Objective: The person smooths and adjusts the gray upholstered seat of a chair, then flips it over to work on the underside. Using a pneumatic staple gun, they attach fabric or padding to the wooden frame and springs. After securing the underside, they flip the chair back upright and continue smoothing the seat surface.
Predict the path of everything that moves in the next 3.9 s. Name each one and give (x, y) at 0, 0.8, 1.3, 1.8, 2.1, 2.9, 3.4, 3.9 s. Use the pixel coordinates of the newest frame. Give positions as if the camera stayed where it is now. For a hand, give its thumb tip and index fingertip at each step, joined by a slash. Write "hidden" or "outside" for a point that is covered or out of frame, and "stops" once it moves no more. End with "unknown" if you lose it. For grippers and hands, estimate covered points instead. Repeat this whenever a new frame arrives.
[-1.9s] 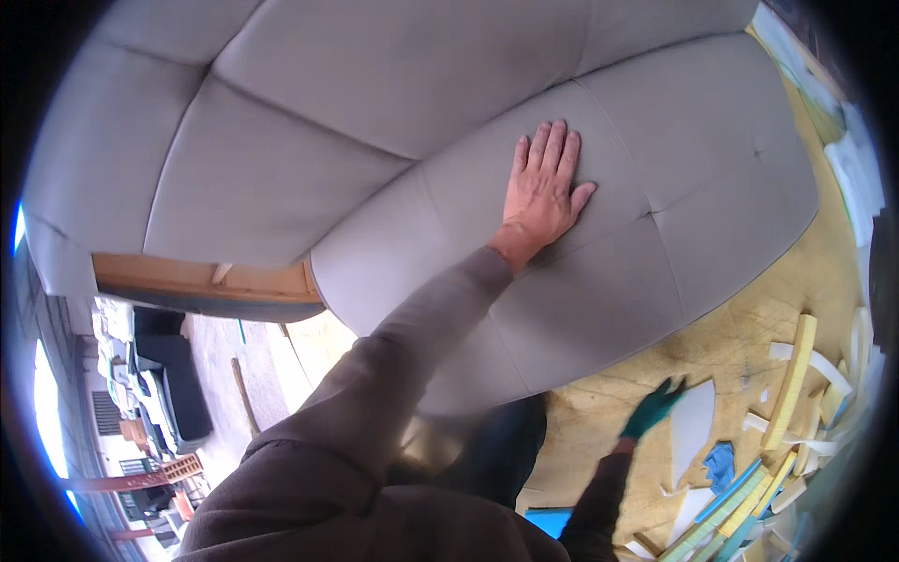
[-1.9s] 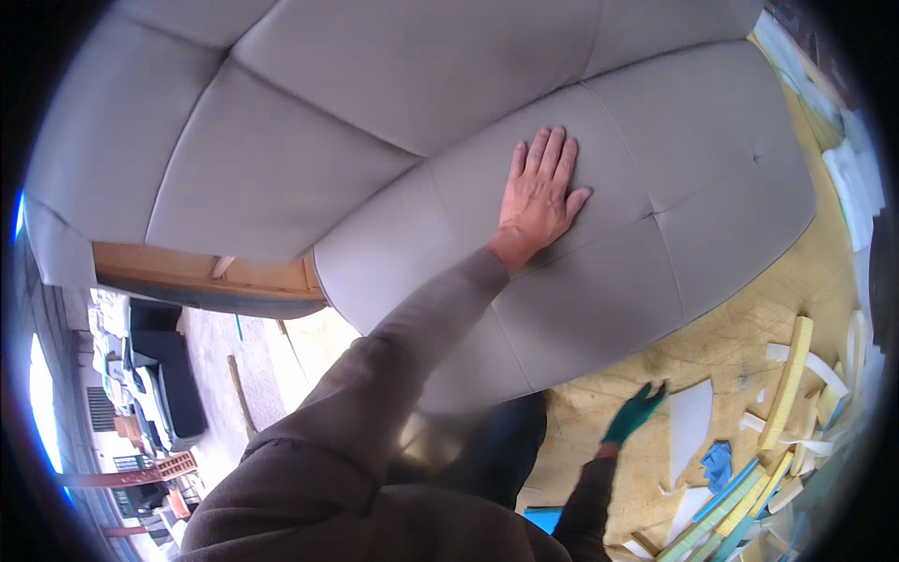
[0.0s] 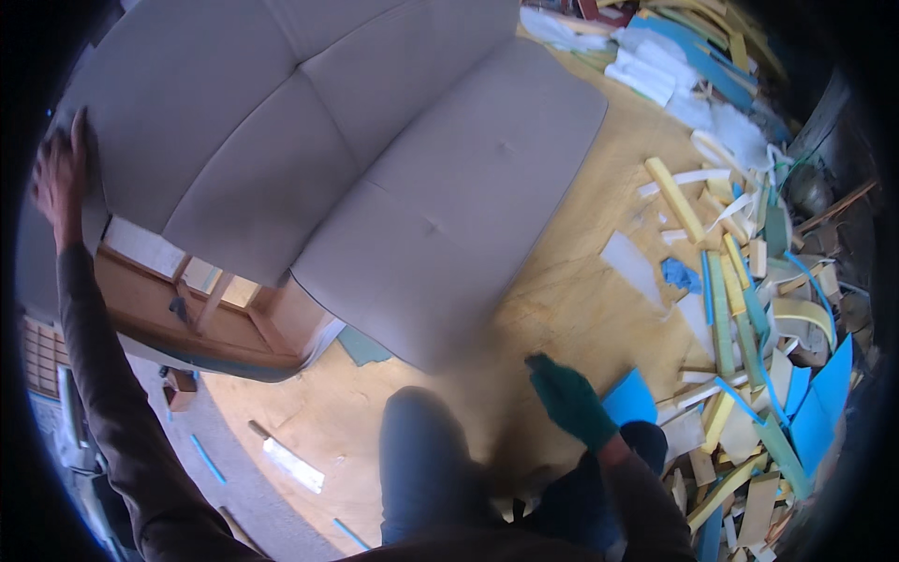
right hand: (538, 386)/(534, 368) (640, 329)/(626, 318) (657, 235)/(641, 238) (732, 104)/(723, 119) (705, 11)/(685, 14) outside outside outside

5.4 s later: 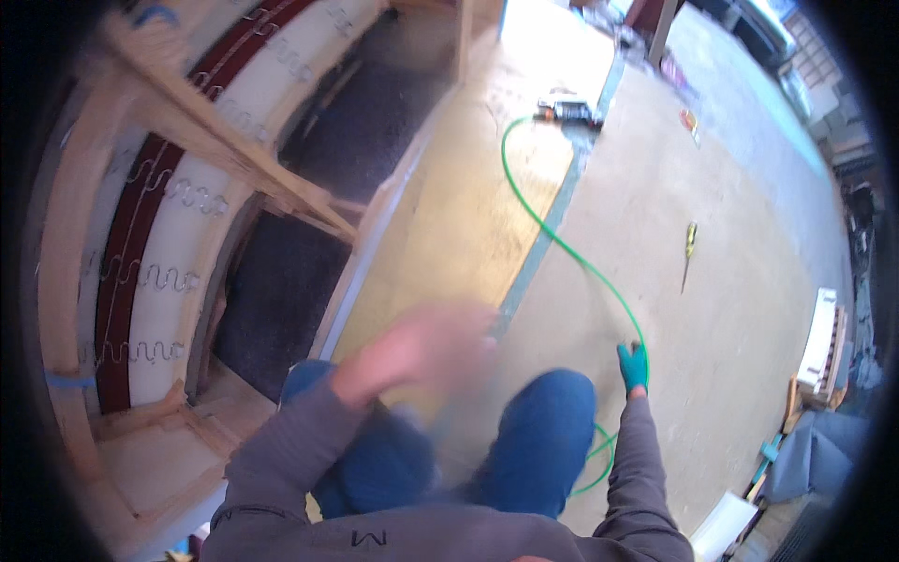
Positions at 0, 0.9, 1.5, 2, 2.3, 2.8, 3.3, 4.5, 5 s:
pneumatic staple gun: (572, 114) (568, 115) (571, 122) (443, 243) (342, 312) (326, 298) (308, 307) stops
green air hose: (590, 267) (527, 194) (527, 194) (661, 357) (442, 295) (442, 294) (392, 295) stops
pinkish-gray upholstery fabric flap: hidden hidden hidden (218, 286) (218, 286) (223, 290) (214, 305) stops
left hand: (483, 347)/(487, 314) (236, 170)/(248, 178) (255, 164)/(258, 168) (278, 162)/(247, 157) (264, 318)/(268, 311) (235, 293)/(229, 292) (228, 307)/(224, 302) (207, 333)/(206, 316) (207, 336)/(210, 311)
right hand: (619, 346)/(633, 343) (573, 126)/(568, 131) (574, 128)/(572, 132) (480, 228)/(466, 222) (365, 289)/(365, 285) (334, 278)/(323, 262) (232, 297)/(231, 302) (240, 298)/(229, 288) (241, 298)/(240, 291)

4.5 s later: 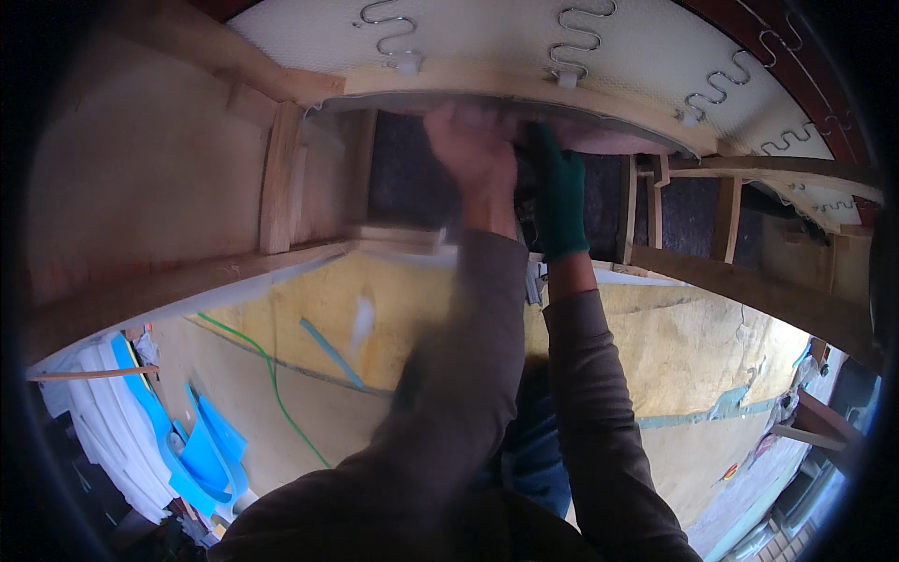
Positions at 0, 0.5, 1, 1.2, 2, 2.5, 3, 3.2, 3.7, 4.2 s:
pneumatic staple gun: (527, 232) (527, 232) (527, 232) (527, 232) (527, 232) (527, 232) (527, 232) (533, 229) (553, 264) (532, 184)
green air hose: (635, 442) (635, 442) (635, 442) (635, 442) (635, 442) (635, 442) (635, 442) (635, 442) (648, 431) (649, 415)
pinkish-gray upholstery fabric flap: (520, 124) (521, 125) (522, 128) (524, 128) (521, 120) (522, 87) (538, 102) (548, 105) (561, 107) (559, 107)
left hand: (436, 102)/(460, 89) (430, 102)/(462, 86) (431, 99)/(461, 90) (431, 97)/(459, 91) (432, 91)/(470, 80) (491, 97)/(475, 85) (510, 94)/(496, 87) (517, 97)/(496, 89) (502, 92)/(484, 89) (501, 90)/(480, 83)
right hand: (520, 148)/(524, 120) (524, 152)/(525, 139) (524, 159)/(521, 149) (523, 163)/(521, 152) (530, 144)/(526, 131) (521, 119)/(523, 103) (583, 151)/(577, 141) (552, 234)/(556, 232) (546, 280)/(538, 255) (513, 218)/(537, 180)

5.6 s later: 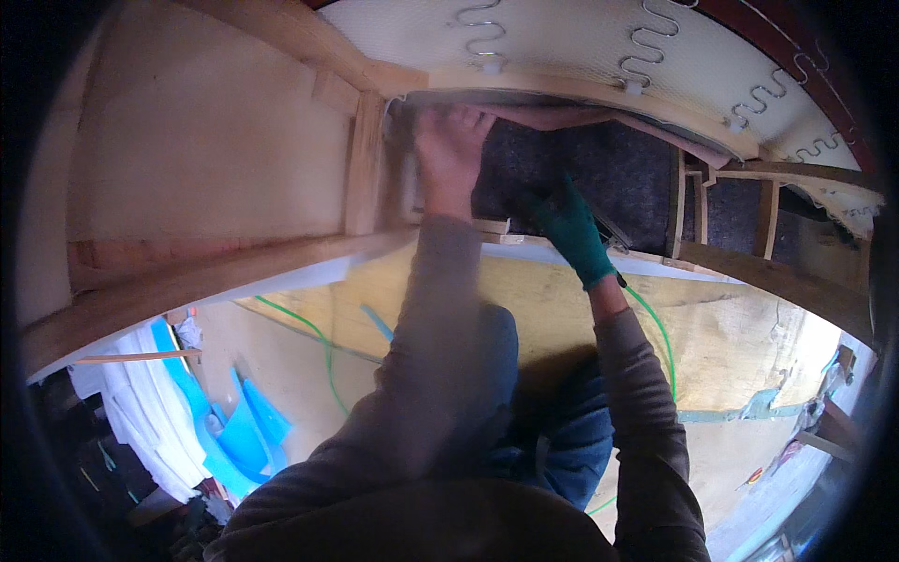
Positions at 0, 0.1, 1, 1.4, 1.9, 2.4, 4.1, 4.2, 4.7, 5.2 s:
pneumatic staple gun: (562, 214) (598, 227) (598, 227) (598, 227) (598, 227) (598, 227) (500, 199) (497, 191) (454, 152) (450, 149)
green air hose: (663, 337) (659, 329) (659, 329) (659, 329) (659, 329) (659, 329) (631, 304) (633, 297) (628, 263) (634, 273)
pinkish-gray upholstery fabric flap: (555, 117) (559, 116) (554, 119) (558, 117) (558, 119) (559, 121) (570, 107) stops
left hand: (422, 104)/(451, 90) (418, 90)/(450, 69) (422, 104)/(432, 94) (400, 112)/(418, 88) (403, 100)/(426, 101) (396, 97)/(416, 102) (357, 87)/(378, 80) (356, 85)/(377, 78) (340, 87)/(367, 83) (328, 82)/(375, 84)
right hand: (528, 201)/(538, 174) (512, 168)/(510, 141) (516, 126)/(504, 120) (473, 126)/(475, 108) (477, 131)/(476, 114) (476, 155)/(469, 119) (493, 219)/(493, 190) (482, 211)/(481, 182) (443, 170)/(431, 144) (438, 173)/(431, 156)

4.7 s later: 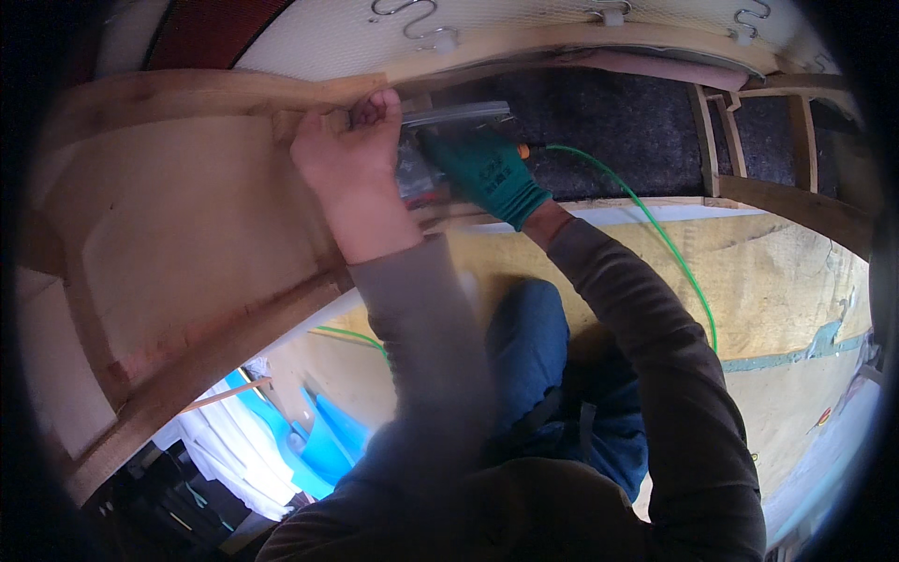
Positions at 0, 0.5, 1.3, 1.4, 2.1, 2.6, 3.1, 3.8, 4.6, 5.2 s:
pneumatic staple gun: (435, 149) (430, 149) (587, 187) (577, 200) (577, 200) (577, 200) (596, 177) (592, 174) (461, 144) (660, 188)
green air hose: (657, 228) (667, 238) (730, 290) (728, 291) (728, 291) (728, 291) (736, 301) (730, 374) (671, 274) (743, 328)
pinkish-gray upholstery fabric flap: (555, 60) (553, 58) (551, 72) (555, 72) (562, 71) (561, 70) (546, 58) (539, 54) (545, 56) (598, 59)
left hand: (308, 115)/(336, 99) (292, 117)/(344, 98) (450, 100)/(452, 94) (453, 102)/(454, 93) (434, 70)/(460, 59) (428, 64)/(451, 57) (432, 60)/(442, 62) (432, 56)/(431, 55) (431, 62)/(426, 62) (639, 83)/(635, 76)
right hand: (445, 160)/(423, 138) (441, 164)/(429, 149) (577, 184)/(580, 160) (561, 177)/(558, 151) (540, 97)/(509, 62) (542, 113)/(527, 82) (604, 203)/(600, 180) (565, 196)/(567, 170) (467, 166)/(464, 126) (619, 179)/(625, 168)

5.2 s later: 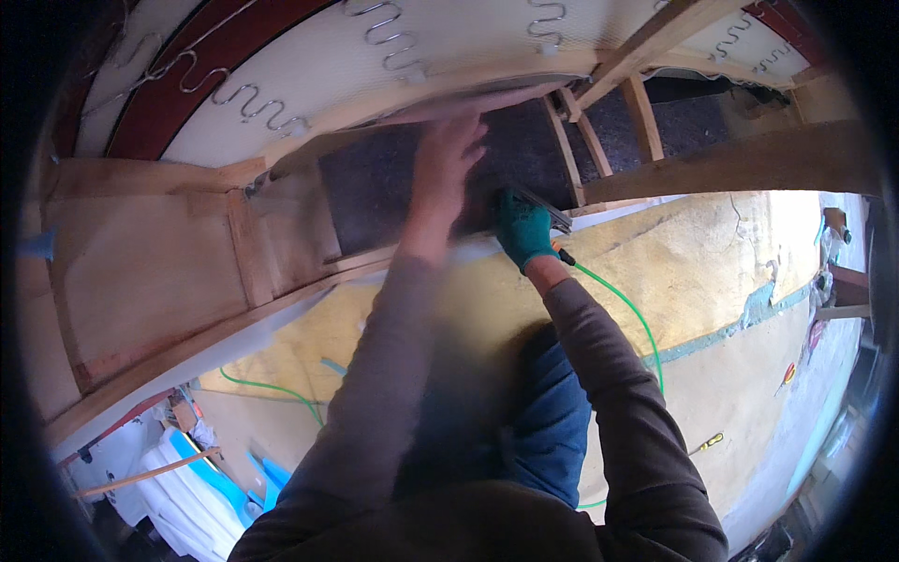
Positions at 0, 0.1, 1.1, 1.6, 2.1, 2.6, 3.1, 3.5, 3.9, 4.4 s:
pneumatic staple gun: (520, 211) (525, 210) (547, 224) (547, 224) (547, 224) (547, 224) (547, 224) (547, 224) (531, 217) (522, 184)
green air hose: (641, 318) (640, 324) (684, 349) (684, 349) (684, 349) (684, 349) (684, 349) (684, 349) (669, 345) (686, 374)
pinkish-gray upholstery fabric flap: (428, 111) (430, 109) (443, 112) (446, 114) (440, 118) (423, 121) (420, 119) (416, 117) (416, 107) (565, 77)
left hand: (463, 122)/(467, 116) (492, 105)/(499, 101) (531, 87)/(534, 86) (539, 97)/(546, 106) (544, 109)/(549, 123) (544, 138)/(555, 107) (547, 131)/(565, 98) (550, 77)/(560, 63) (569, 66)/(563, 61) (575, 61)/(567, 48)
right hand: (490, 213)/(494, 202) (492, 209)/(496, 199) (547, 106)/(547, 99) (568, 98)/(556, 91) (554, 108)/(546, 103) (555, 120)/(551, 100) (554, 119)/(556, 96) (566, 89)/(559, 78) (512, 205)/(519, 184) (516, 218)/(519, 221)

